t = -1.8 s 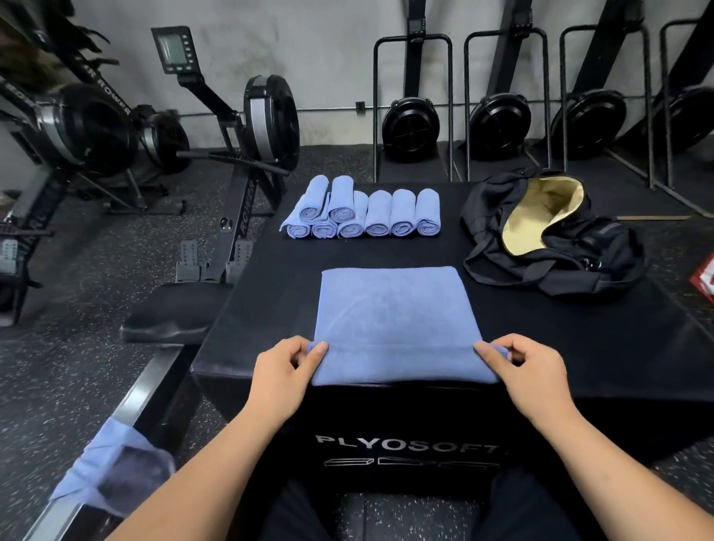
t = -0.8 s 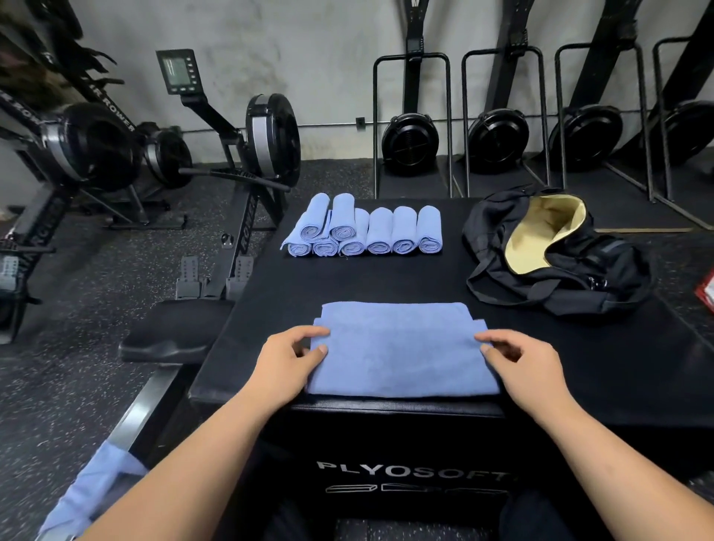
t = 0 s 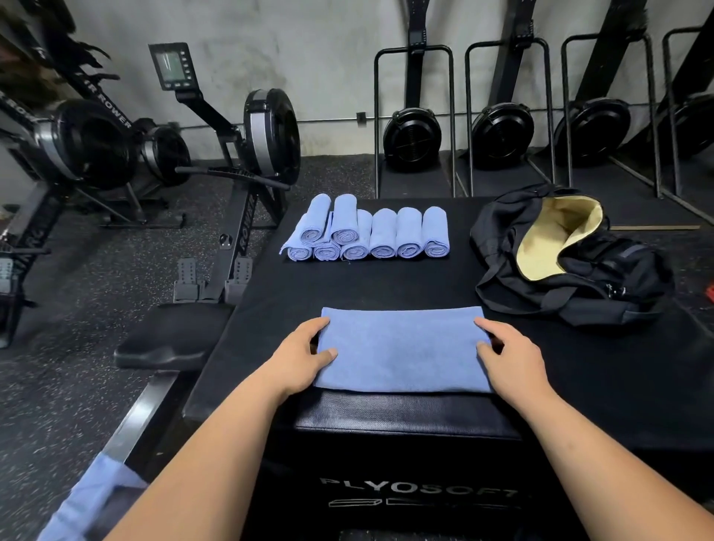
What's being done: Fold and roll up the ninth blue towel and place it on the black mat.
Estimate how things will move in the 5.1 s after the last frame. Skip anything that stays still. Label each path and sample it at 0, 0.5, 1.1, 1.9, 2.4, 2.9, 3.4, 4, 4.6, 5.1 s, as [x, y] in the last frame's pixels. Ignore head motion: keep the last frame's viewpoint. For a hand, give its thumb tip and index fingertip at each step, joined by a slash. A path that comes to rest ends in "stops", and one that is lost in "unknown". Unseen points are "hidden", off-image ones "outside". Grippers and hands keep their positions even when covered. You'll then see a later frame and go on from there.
blue towel: [404, 349] [404, 351] [404, 356] [402, 357] [416, 343] [406, 333] [404, 332] [407, 336] stops
left hand: [332, 350]/[325, 318] [326, 361]/[310, 320] [332, 368]/[339, 346] [379, 369]/[358, 328] [376, 368]/[361, 330] [369, 362]/[361, 327] [381, 382]/[380, 348] [380, 385]/[380, 367] [393, 409]/[376, 379] [381, 400]/[380, 385]
right hand: [486, 346]/[479, 322] [487, 356]/[489, 326] [477, 366]/[473, 346] [418, 363]/[421, 325] [409, 351]/[405, 320] [390, 331]/[406, 312] [392, 352]/[402, 320] [444, 398]/[438, 370] [445, 392]/[447, 381] [449, 381]/[453, 377]

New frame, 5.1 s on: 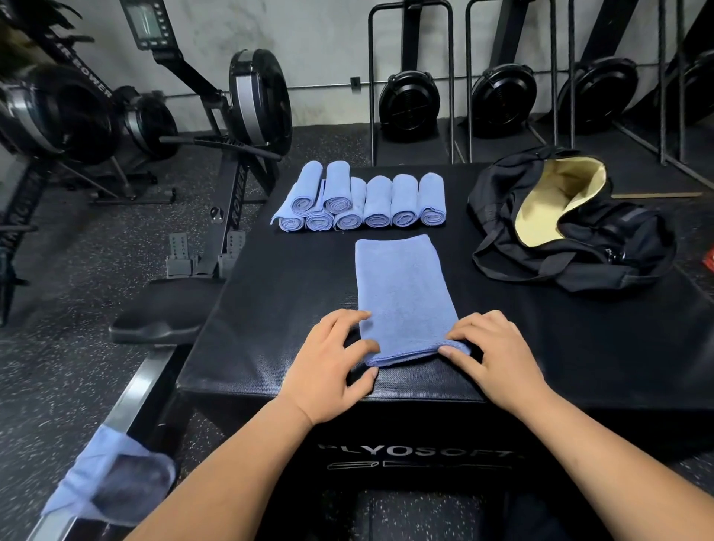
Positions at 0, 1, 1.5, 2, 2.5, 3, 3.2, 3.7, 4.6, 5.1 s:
blue towel: [405, 302] [400, 302] [401, 300] [400, 297] [402, 307] [400, 304] [401, 303] [401, 309] [401, 308] [403, 317]
left hand: [374, 367]/[373, 352] [364, 344]/[355, 340] [368, 353]/[361, 339] [359, 335]/[360, 331] [357, 342]/[355, 334] [361, 347]/[360, 325] [357, 340]/[357, 326] [360, 333]/[347, 332] [358, 332]/[357, 321] [359, 327]/[351, 314]
right hand: [444, 347]/[448, 344] [448, 345]/[454, 337] [453, 352]/[451, 340] [456, 333]/[452, 331] [452, 341]/[454, 335] [449, 351]/[447, 329] [450, 338]/[451, 331] [447, 333]/[459, 325] [451, 330]/[450, 318] [451, 331]/[454, 316]

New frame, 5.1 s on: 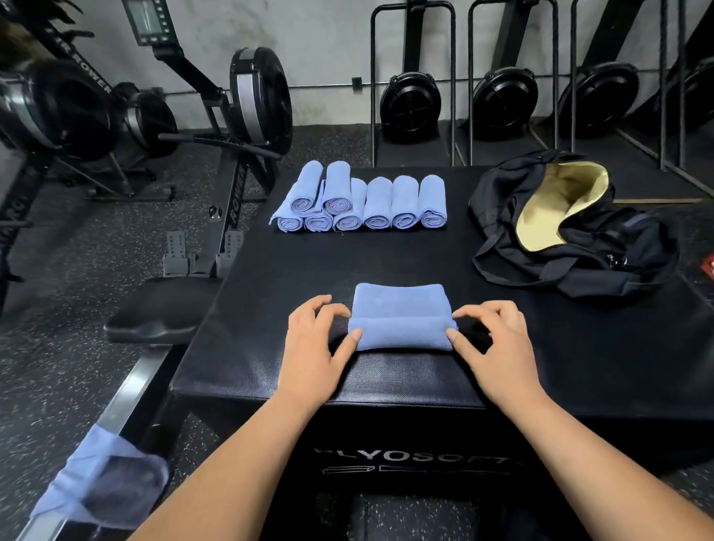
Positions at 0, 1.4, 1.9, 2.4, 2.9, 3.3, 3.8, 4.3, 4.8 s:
blue towel: [403, 321] [405, 331] [405, 325] [397, 318] [386, 327] [377, 298] [366, 256] [366, 201] [367, 176]
left hand: [358, 331]/[350, 317] [356, 315]/[346, 329] [345, 311]/[342, 318] [375, 323]/[368, 294] [394, 322]/[384, 278] [375, 290]/[365, 251] [352, 257]/[343, 229] [337, 261]/[323, 237] [345, 265]/[327, 245]
right hand: [451, 336]/[455, 321] [458, 328]/[446, 316] [449, 336]/[446, 320] [417, 340]/[413, 309] [399, 359]/[401, 328] [386, 323]/[403, 273] [375, 274]/[376, 244] [373, 210]/[376, 191] [372, 182]/[377, 167]

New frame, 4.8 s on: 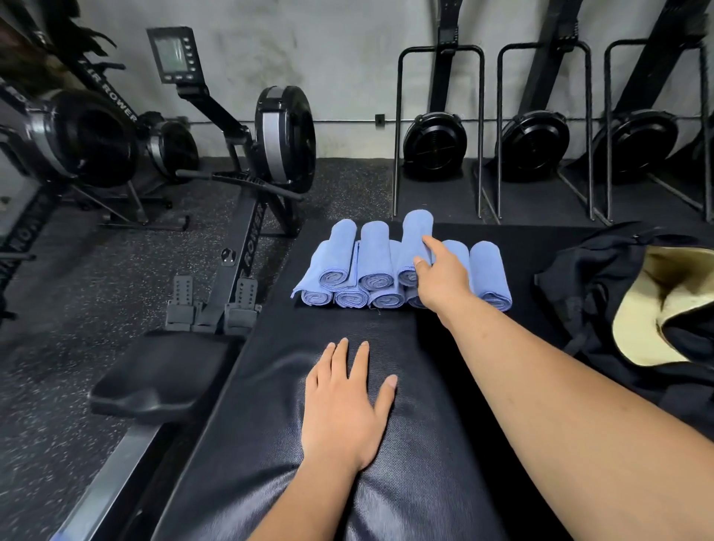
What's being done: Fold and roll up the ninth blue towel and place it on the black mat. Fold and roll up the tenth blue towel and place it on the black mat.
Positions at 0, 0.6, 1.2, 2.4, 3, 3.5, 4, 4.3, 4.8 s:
left hand: [390, 376]/[364, 338] [390, 376]/[366, 343] [374, 373]/[363, 340] outside outside outside outside outside outside
right hand: [421, 256]/[427, 237] [412, 268]/[421, 255] [404, 319]/[417, 287] outside/[90, 528] outside outside outside outside outside

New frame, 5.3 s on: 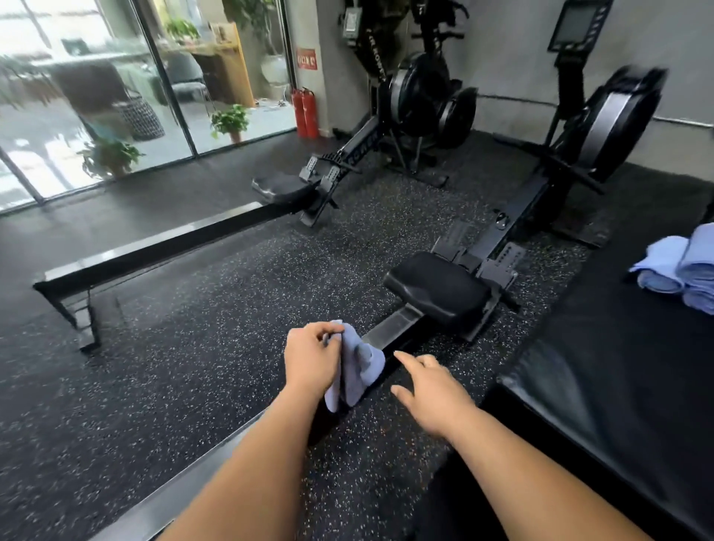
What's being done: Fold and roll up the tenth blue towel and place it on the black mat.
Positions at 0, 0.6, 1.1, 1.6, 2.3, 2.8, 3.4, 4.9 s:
blue towel: [351, 365] [484, 330] outside outside outside outside outside outside
left hand: [337, 338]/[344, 335] [485, 264]/[490, 247] outside outside outside outside outside outside
right hand: [393, 384]/[398, 348] [551, 321]/[550, 328] outside outside outside outside outside outside

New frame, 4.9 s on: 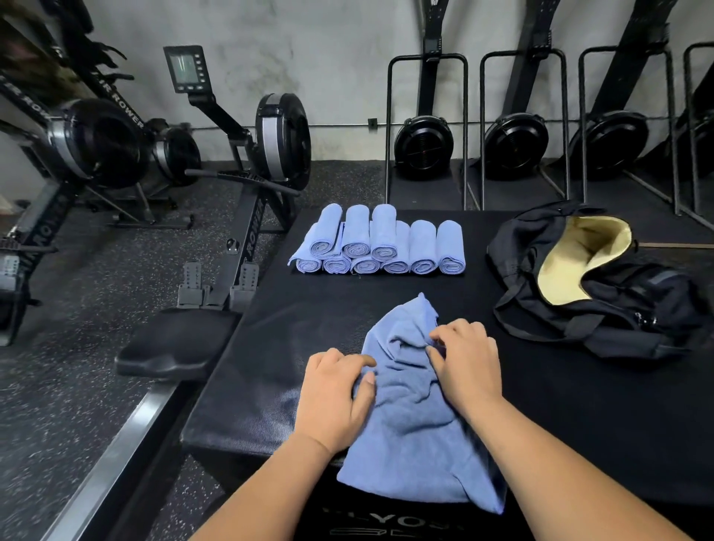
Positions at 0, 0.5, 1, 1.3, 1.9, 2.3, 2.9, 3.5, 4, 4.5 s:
blue towel: [413, 415] [407, 412] [408, 411] [404, 411] [412, 381] [411, 391] [420, 400] [426, 394] [423, 406] [427, 394]
left hand: [369, 371]/[373, 368] [389, 319]/[408, 284] [400, 324]/[409, 306] [365, 321]/[360, 320] [346, 267]/[331, 248] [375, 348]/[375, 334] [392, 421]/[381, 402] [366, 365]/[349, 344] [389, 472]/[381, 430] [398, 456]/[382, 429]
right hand: [431, 352]/[435, 346] [447, 345]/[443, 330] [448, 354]/[443, 332] [438, 355]/[433, 349] [463, 269]/[469, 245] [435, 346]/[441, 329] [435, 434]/[449, 412] [475, 361]/[490, 382] [456, 486]/[460, 449] [479, 404]/[496, 420]

